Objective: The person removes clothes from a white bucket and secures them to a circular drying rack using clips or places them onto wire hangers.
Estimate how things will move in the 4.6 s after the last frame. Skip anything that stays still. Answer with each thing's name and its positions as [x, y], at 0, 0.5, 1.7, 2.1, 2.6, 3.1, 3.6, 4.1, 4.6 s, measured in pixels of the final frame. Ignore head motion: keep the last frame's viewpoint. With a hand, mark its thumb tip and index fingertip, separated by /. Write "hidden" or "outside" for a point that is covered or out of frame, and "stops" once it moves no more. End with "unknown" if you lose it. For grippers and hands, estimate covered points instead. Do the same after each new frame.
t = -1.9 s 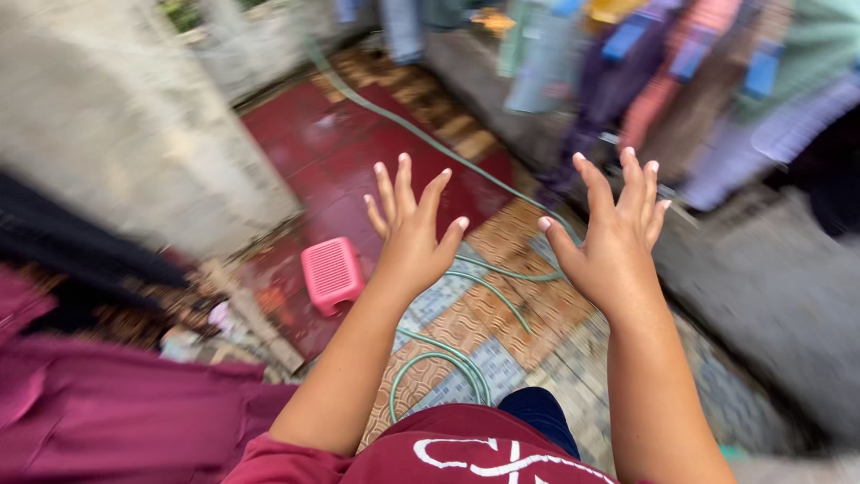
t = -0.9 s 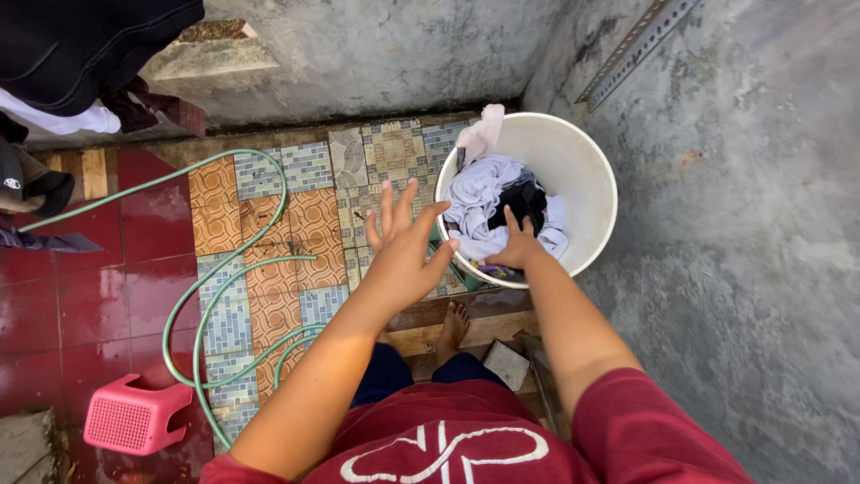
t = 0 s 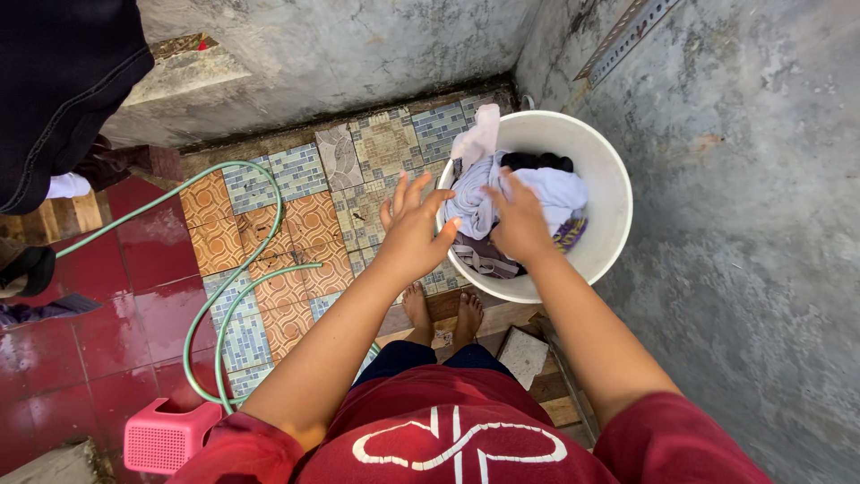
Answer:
black underwear: [537, 163] [537, 163] [533, 189] [531, 184] [373, 213] outside outside outside outside
white tank top: [473, 199] [497, 187] [484, 219] [489, 260] [489, 260] hidden hidden hidden hidden
left hand: [457, 226]/[452, 195] [442, 243]/[439, 216] [471, 222]/[450, 202] [501, 208]/[481, 169] [297, 211]/[301, 204] outside outside outside outside
right hand: [499, 230]/[480, 185] [510, 200]/[511, 189] [523, 218]/[532, 187] [560, 161]/[539, 145] [364, 171]/[361, 157] outside outside unknown

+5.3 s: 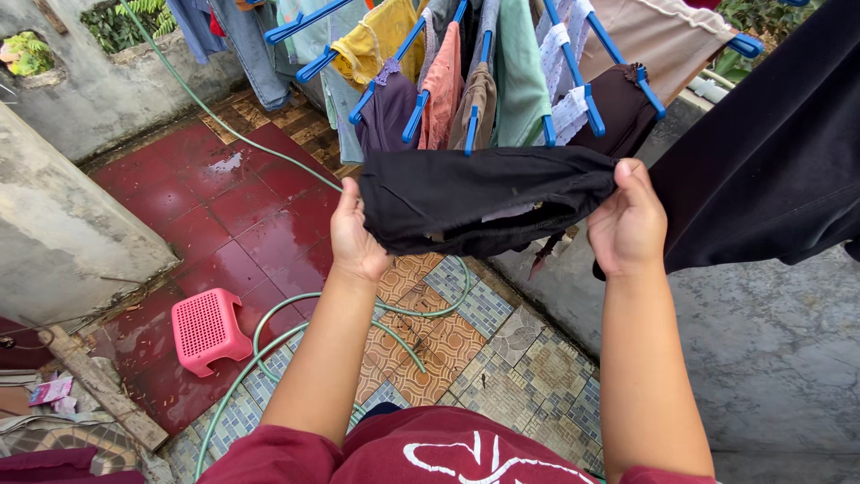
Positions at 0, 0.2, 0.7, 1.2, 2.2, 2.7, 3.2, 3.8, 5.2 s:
black underwear: [486, 199] [536, 227] [555, 183] [688, 193] [596, 129] [665, 84] [621, 94] [580, 7] [669, 188]
blue circular drying rack: [477, 27] [477, 27] outside outside outside outside outside outside hidden
left hand: [350, 181]/[393, 168] [418, 205]/[401, 200] [494, 148]/[493, 144] [590, 83]/[572, 78] [658, 1]/[657, 53] outside [615, 24]/[622, 19] outside outside
right hand: [628, 160]/[619, 167] [610, 163]/[579, 158] [606, 114]/[615, 124] [812, 76]/[825, 86] [649, 36]/[700, 21] outside [656, 58]/[693, 37] [651, 81]/[661, 51] outside

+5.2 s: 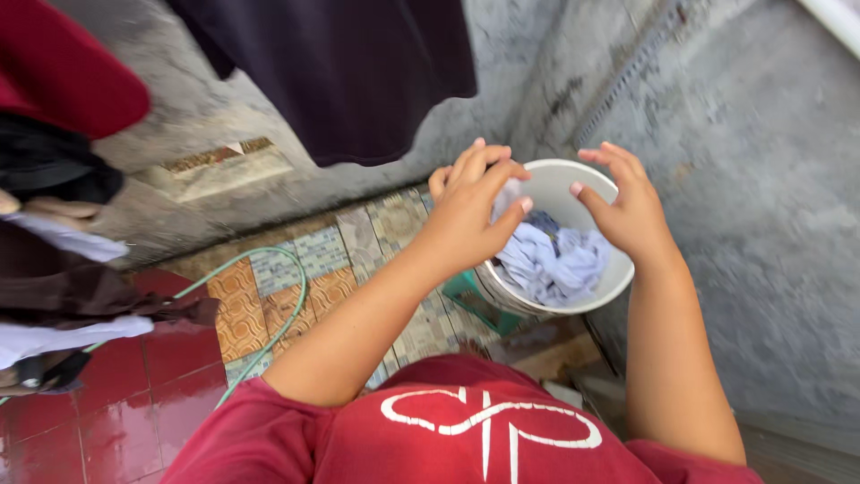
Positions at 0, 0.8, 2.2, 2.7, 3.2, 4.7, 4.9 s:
mauve bra: hidden hidden [513, 218] [513, 218] [513, 218] [415, 166] [296, 158]
pale pink garment: hidden [538, 150] [537, 231] [526, 252] [518, 249] hidden [536, 210]
blue-grey floral garment: [543, 223] [535, 220] [558, 243] [558, 243] [558, 243] hidden hidden
left hand: [524, 209]/[523, 181] [531, 190]/[527, 178] [513, 239]/[516, 231] [500, 253]/[500, 231] [499, 254]/[499, 235] [383, 103]/[396, 107] [237, 116]/[228, 119]
right hand: [574, 186]/[585, 153] [527, 242]/[534, 243] [518, 258]/[519, 234] [517, 269]/[514, 261] [514, 248]/[513, 247] [432, 134]/[423, 162] [302, 160]/[298, 162]

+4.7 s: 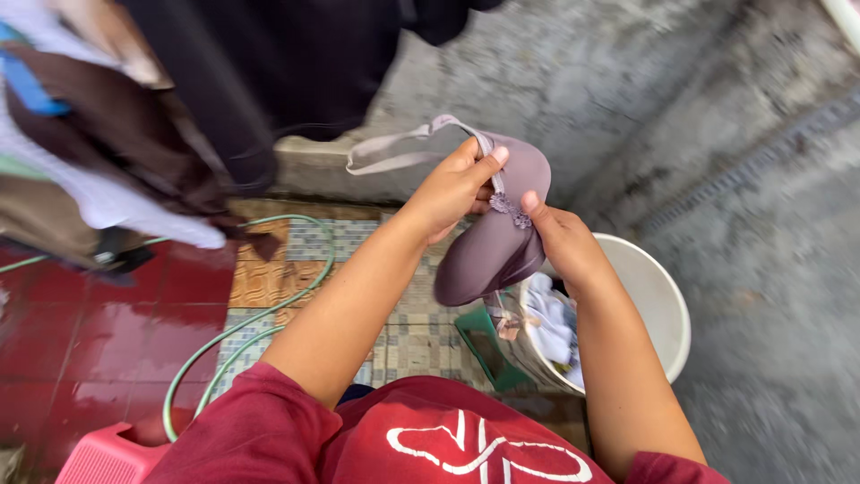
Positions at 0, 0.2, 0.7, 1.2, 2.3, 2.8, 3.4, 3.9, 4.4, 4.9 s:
mauve bra: [497, 215] [406, 167] [277, 127] [252, 119] [267, 105] [243, 59] [261, 217] stops
left hand: [499, 154]/[508, 160] [372, 119]/[361, 116] [144, 93]/[85, 45] [49, 31]/outside [130, 46]/[104, 18] [115, 23]/outside [182, 89]/[188, 74] [284, 182]/[297, 154] [595, 308]/[610, 293] [561, 297]/[573, 291]
right hand: [530, 197]/[509, 217] [408, 177]/[401, 175] [157, 122]/[145, 70] [134, 70]/outside [184, 83]/[151, 10] [155, 87]/[140, 32] [153, 80]/[194, 50] [331, 155]/[341, 107] [621, 319]/[653, 283] [586, 333]/[622, 301]

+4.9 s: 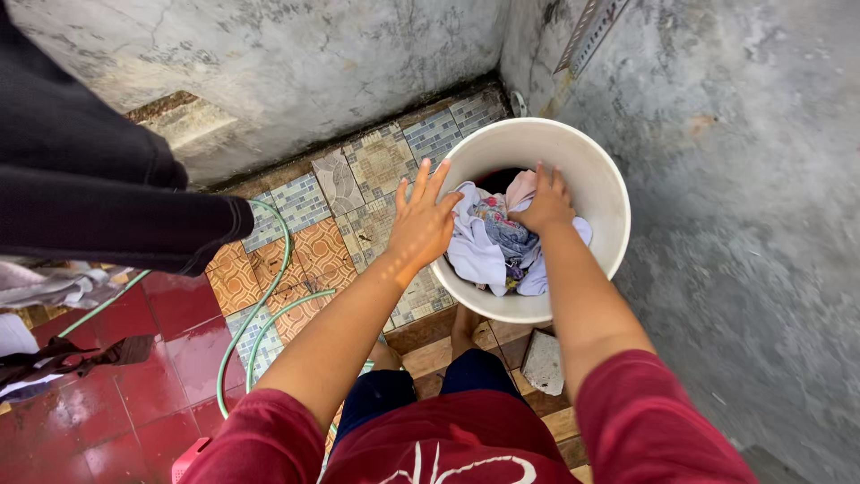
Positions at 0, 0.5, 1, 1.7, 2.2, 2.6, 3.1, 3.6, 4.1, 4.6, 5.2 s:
white tank top: [473, 249] [473, 249] [473, 249] [520, 203] [593, 195] [597, 208] [428, 230] [161, 279] [0, 339] [4, 292] [52, 189]
pale pink garment: [521, 188] [476, 207] [493, 179] [451, 208] hidden hidden hidden hidden hidden hidden hidden
blue-grey floral garment: [508, 235] [508, 235] [508, 235] [508, 235] [490, 211] [485, 257] stops
left hand: [448, 217]/[460, 201] [437, 209]/[450, 164] [436, 209]/[445, 168] [481, 244]/[496, 227] [473, 163]/[467, 144] [536, 259]/[546, 199] [272, 220]/[261, 199] outside outside outside unknown
right hand: [514, 218]/[542, 165] [472, 235]/[487, 214] [495, 211]/[521, 174] [555, 184]/[541, 183] [623, 211]/[637, 180] [644, 228]/[663, 185] [484, 308]/[495, 284] outside outside outside unknown

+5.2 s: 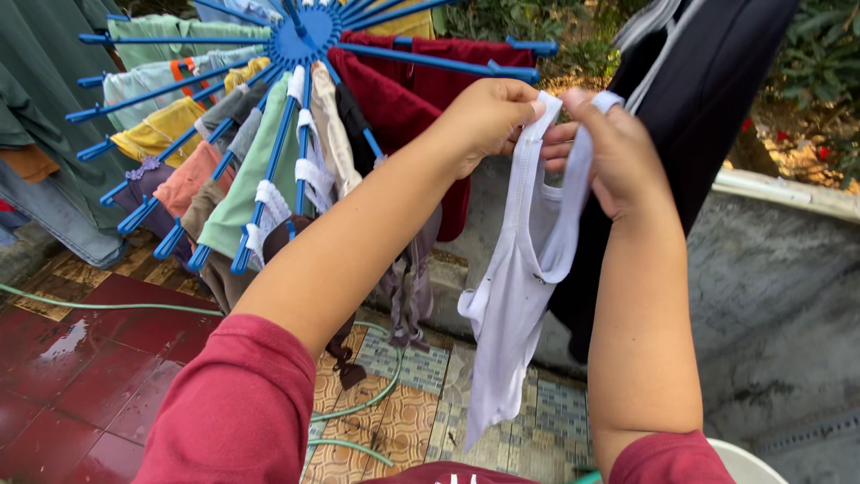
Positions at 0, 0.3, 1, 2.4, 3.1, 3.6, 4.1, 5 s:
white tank top: [517, 276] [499, 227] [519, 169] [434, 232] stops
blue circular drying rack: [304, 35] [293, 34] [292, 29] [296, 18] outside hidden hidden hidden
left hand: [540, 106]/[551, 109] [492, 50]/[485, 42] [401, 102]/[395, 106] [393, 56]/[381, 42] [585, 270]/[594, 244] [718, 466]/[719, 436] [666, 470]/[677, 457] [652, 461]/[667, 456]
right hand: [580, 92]/[566, 101] [546, 82]/[553, 48] [533, 45]/[512, 8] [449, 84]/[467, 57] [609, 288]/[624, 244] outside outside outside

